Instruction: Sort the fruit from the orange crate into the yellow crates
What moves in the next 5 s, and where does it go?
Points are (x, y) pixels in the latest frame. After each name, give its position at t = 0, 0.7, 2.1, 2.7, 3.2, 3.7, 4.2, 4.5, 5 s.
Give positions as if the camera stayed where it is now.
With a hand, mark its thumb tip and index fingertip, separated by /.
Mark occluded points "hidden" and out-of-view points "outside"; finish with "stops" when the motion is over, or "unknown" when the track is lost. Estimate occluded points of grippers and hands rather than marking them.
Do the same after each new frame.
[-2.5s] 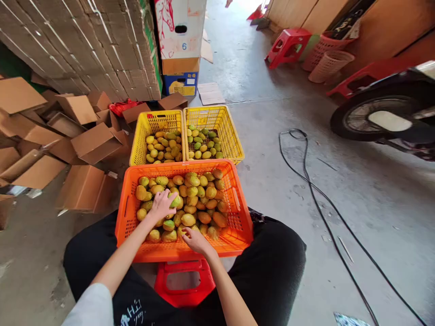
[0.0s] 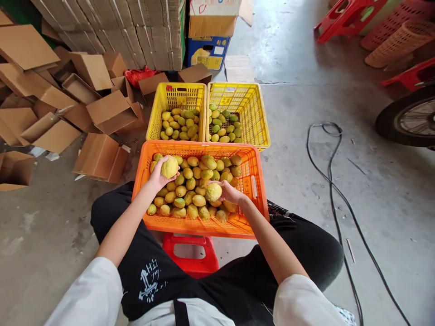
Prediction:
yellow-green striped fruit: (170, 168) (177, 172) (179, 177) (177, 177) (176, 177) (181, 181) (177, 177) (178, 179) (181, 181)
yellow-green oval fruit: (213, 191) (229, 177) (223, 179) (222, 181) stops
left hand: (169, 157)/(175, 161) (172, 160)/(183, 159) (174, 166)/(183, 165) (175, 165)/(178, 167) (173, 165)/(181, 164) (184, 170)/(182, 172) (176, 167)/(185, 166) (176, 168)/(185, 166) (185, 170)/(184, 170)
right hand: (216, 181)/(208, 188) (232, 162)/(224, 165) (223, 167)/(218, 166) (222, 167)/(219, 167) (222, 167)/(218, 167) (220, 165)/(219, 168) (221, 168)/(216, 169) (220, 169)/(217, 170) (218, 165)/(217, 167)

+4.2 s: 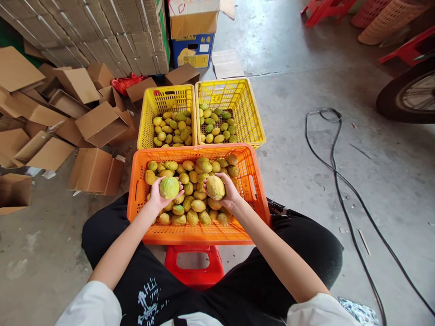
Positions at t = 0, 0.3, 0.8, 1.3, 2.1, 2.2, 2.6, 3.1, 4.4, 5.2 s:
left hand: (167, 177)/(176, 175) (167, 177)/(177, 175) (177, 179)/(176, 179) (164, 176)/(171, 174) (177, 180)/(178, 180) (174, 178)/(175, 178) (173, 177)/(174, 176) (166, 173)/(166, 173) (168, 173)/(172, 176) (168, 173)/(172, 176)

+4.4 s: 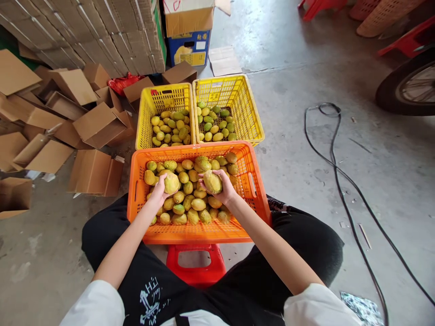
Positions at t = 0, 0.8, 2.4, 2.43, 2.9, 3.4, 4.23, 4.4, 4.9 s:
right hand: (211, 170)/(208, 172) (207, 169)/(207, 171) (206, 175)/(208, 177) (207, 175)/(208, 177) (205, 174)/(207, 175) (208, 172)/(207, 176) (208, 171)/(202, 171) (209, 171)/(202, 170) (203, 173)/(203, 173)

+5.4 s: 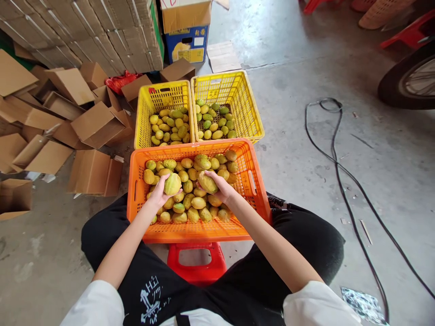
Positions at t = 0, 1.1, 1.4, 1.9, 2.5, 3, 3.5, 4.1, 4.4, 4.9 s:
right hand: (204, 171)/(203, 174) (209, 169)/(206, 173) (212, 168)/(204, 172) (202, 173)/(205, 173) (208, 170)/(206, 174) (207, 169)/(203, 174) (201, 173)/(204, 174) (208, 169)/(204, 169) (206, 168)/(206, 171) (204, 172)/(206, 173)

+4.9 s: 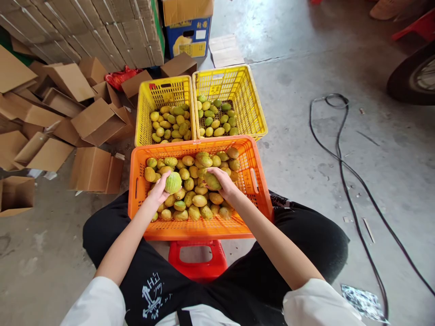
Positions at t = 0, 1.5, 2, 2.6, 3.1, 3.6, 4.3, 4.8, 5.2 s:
right hand: (205, 169)/(208, 171) (210, 167)/(210, 168) (213, 165)/(211, 168) (212, 161)/(210, 168) (210, 166)/(210, 168) (212, 165)/(207, 168) (204, 171)/(206, 172) (213, 164)/(205, 168) (216, 161)/(204, 166)

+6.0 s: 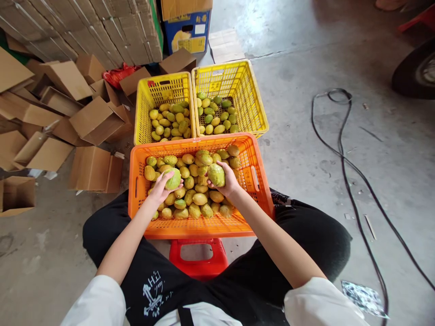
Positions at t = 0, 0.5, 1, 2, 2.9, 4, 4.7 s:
left hand: (174, 172)/(175, 171) (161, 166)/(171, 165) (170, 169)/(177, 169) (163, 169)/(177, 171) (164, 168)/(172, 167) stops
right hand: (215, 159)/(210, 167) (216, 158)/(211, 163) (207, 167)/(208, 170) (220, 163)/(218, 165) (215, 160)/(212, 164) (212, 161)/(212, 167) (209, 161)/(210, 166)

